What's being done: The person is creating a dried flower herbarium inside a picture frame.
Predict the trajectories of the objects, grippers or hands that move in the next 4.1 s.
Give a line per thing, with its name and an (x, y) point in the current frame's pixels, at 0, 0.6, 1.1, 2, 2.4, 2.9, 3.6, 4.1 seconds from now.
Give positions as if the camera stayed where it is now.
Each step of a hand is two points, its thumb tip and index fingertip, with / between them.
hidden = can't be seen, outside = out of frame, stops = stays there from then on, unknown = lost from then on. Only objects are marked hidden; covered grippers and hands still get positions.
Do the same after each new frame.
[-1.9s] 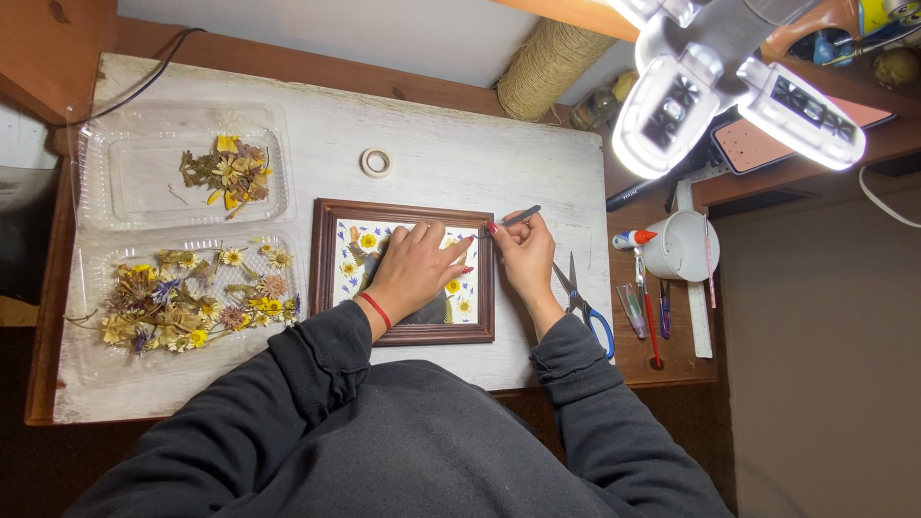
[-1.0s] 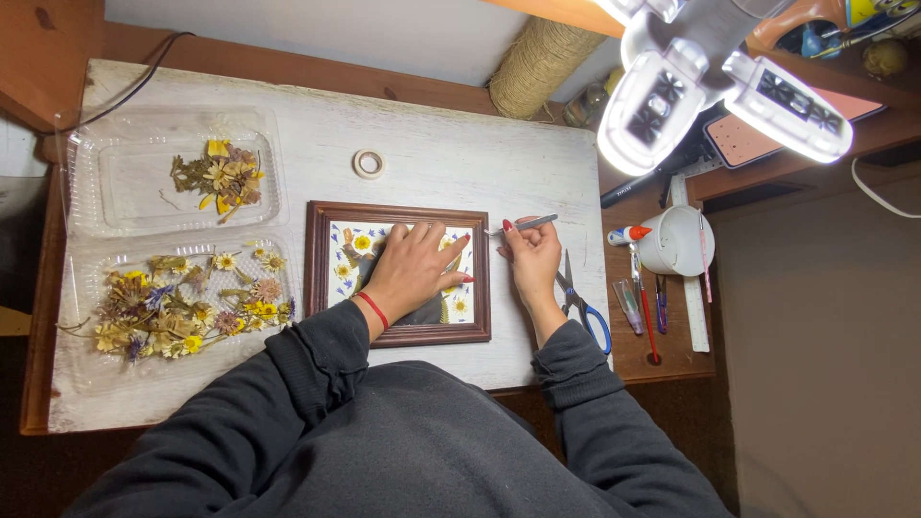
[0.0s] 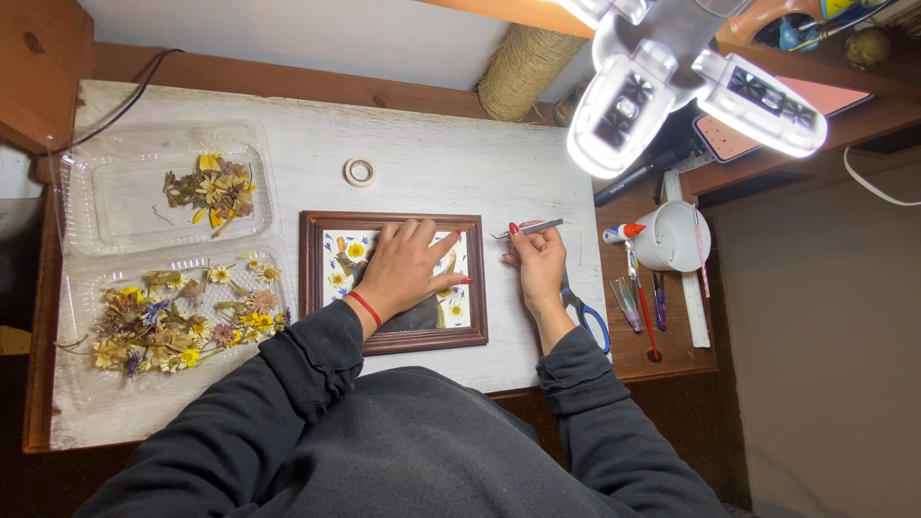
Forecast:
dark curved-tip tweezers: (531, 229) (484, 237) (475, 241) (518, 210) (517, 225) stops
small white tape roll: (358, 173) (358, 173) (358, 173) (393, 192) (447, 344) (484, 413) (409, 468) (381, 476)
left hand: (463, 280)/(454, 235) (417, 238)/(413, 239) (393, 205)/(389, 204) (388, 204)/(391, 183) (429, 361)/(429, 327) (486, 431)/(452, 372) (420, 488)/(417, 437) (393, 497)/(390, 456)
right hand: (515, 231)/(519, 228) (479, 248)/(469, 242) (471, 256)/(472, 252) (511, 216)/(531, 209) (481, 334)/(464, 307) (499, 417)/(479, 401) (428, 455)/(429, 449) (402, 474)/(400, 460)

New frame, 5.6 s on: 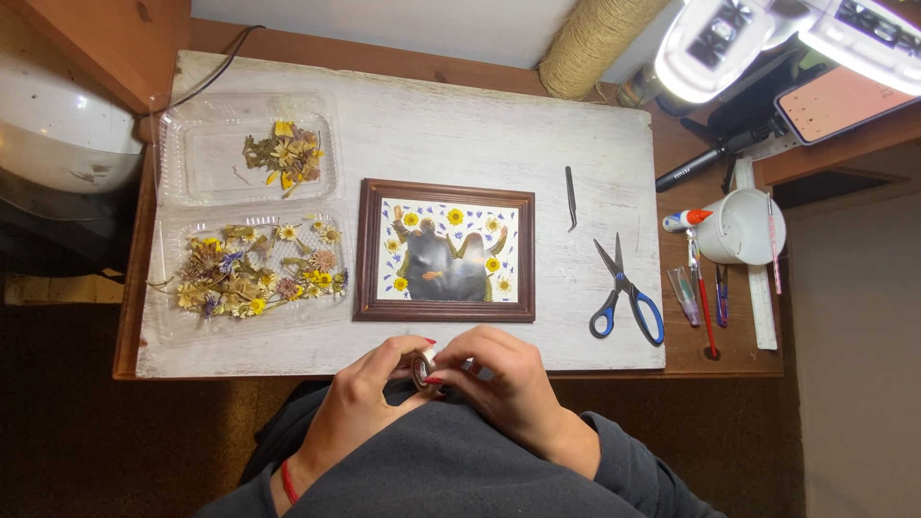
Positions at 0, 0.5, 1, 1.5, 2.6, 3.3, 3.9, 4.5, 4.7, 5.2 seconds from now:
small white tape roll: (423, 368) (438, 355) (440, 348) (441, 345) (438, 330) (435, 335) (437, 342) (438, 341) (439, 341) (438, 328)
blue and black scissors: (623, 285) (623, 285) (623, 285) (623, 285) (552, 339) (518, 334) (509, 334) (507, 330) (507, 335) (514, 333)
left hand: (438, 394)/(426, 344) (444, 387)/(437, 339) (444, 375)/(445, 338) (442, 373)/(445, 331) (445, 358)/(452, 325) (443, 361)/(452, 327) (447, 368)/(454, 334) (447, 367)/(453, 336) (447, 369)/(453, 337) (442, 362)/(446, 301)
right hand: (439, 374)/(442, 358) (449, 362)/(458, 350) (449, 352)/(456, 345) (567, 288)/(580, 266) (591, 368)/(569, 320) (563, 366)/(536, 326) (552, 369)/(528, 331) (553, 369)/(528, 333) (556, 368)/(526, 338) (540, 381)/(513, 346)

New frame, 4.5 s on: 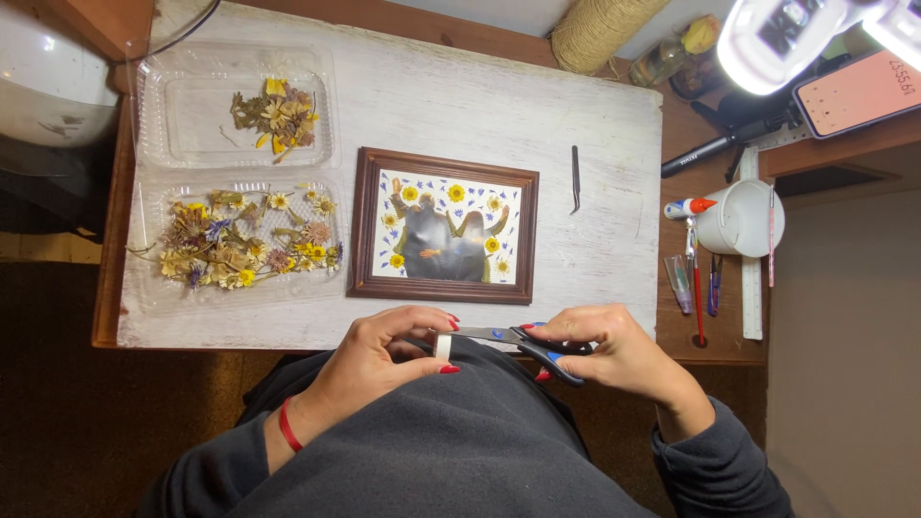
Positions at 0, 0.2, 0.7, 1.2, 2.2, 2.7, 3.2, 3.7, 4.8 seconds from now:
small white tape roll: (442, 347) (442, 348) (440, 334) (415, 131) (419, 119) stops
blue and black scissors: (515, 338) (515, 345) (522, 345) (633, 271) (661, 275) stops
left hand: (447, 366)/(454, 334) (447, 368)/(455, 336) (442, 361)/(448, 297) (428, 146)/(421, 105) (427, 242)/(467, 239) (489, 318)/(516, 276) (491, 324)/(519, 283) (487, 319)/(519, 284) (478, 306)/(515, 285)
right hand: (554, 370)/(530, 332) (557, 369)/(528, 336) (540, 381)/(513, 341) (618, 303)/(646, 277) (588, 279)/(592, 264) (525, 289)/(531, 286) (531, 297)/(536, 297) stops

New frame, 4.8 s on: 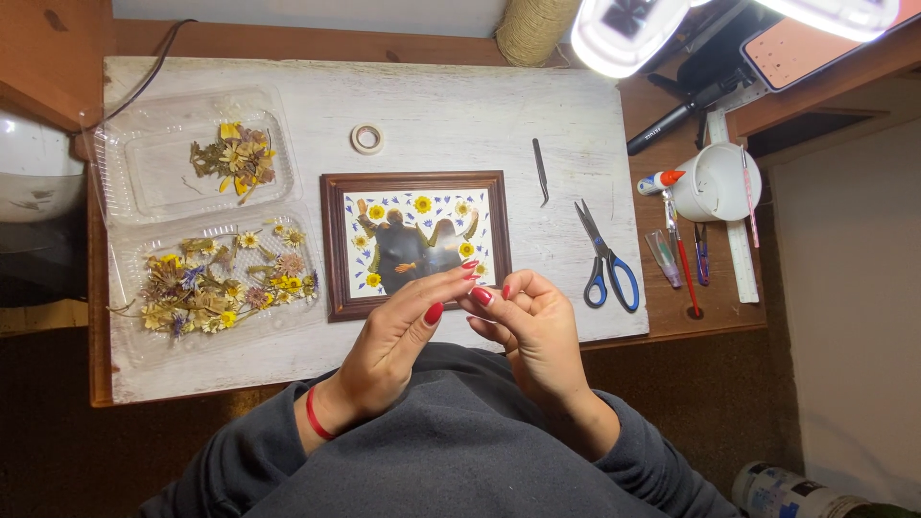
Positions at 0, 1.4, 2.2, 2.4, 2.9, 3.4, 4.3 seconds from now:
left hand: (437, 310)/(473, 284) (360, 256)/(466, 304) (370, 264)/(462, 306) (367, 257)/(466, 301) (383, 260)/(450, 273) (382, 259)/(448, 270) (381, 252)/(468, 269)
right hand: (493, 294)/(503, 293) (473, 315)/(493, 280) (476, 309)/(500, 284) (480, 301)/(507, 275) (547, 263)/(567, 256) (551, 259)/(554, 258) (489, 280)/(485, 267)

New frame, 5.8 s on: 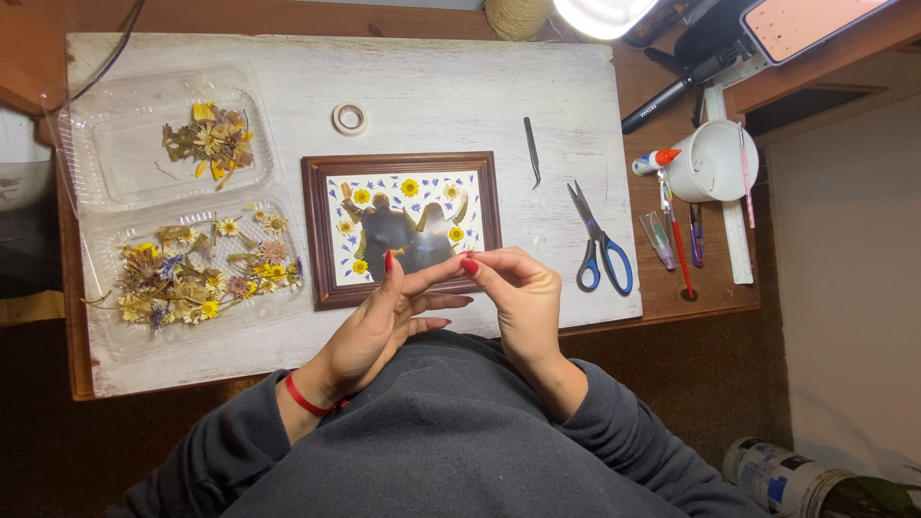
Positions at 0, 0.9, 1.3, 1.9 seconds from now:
left hand: (390, 257)/(463, 263) (372, 249)/(451, 251) (339, 241)/(438, 242) (333, 239)/(422, 236)
right hand: (473, 265)/(470, 258) (534, 181)/(541, 167) (530, 163)/(546, 154) (532, 170)/(528, 168)

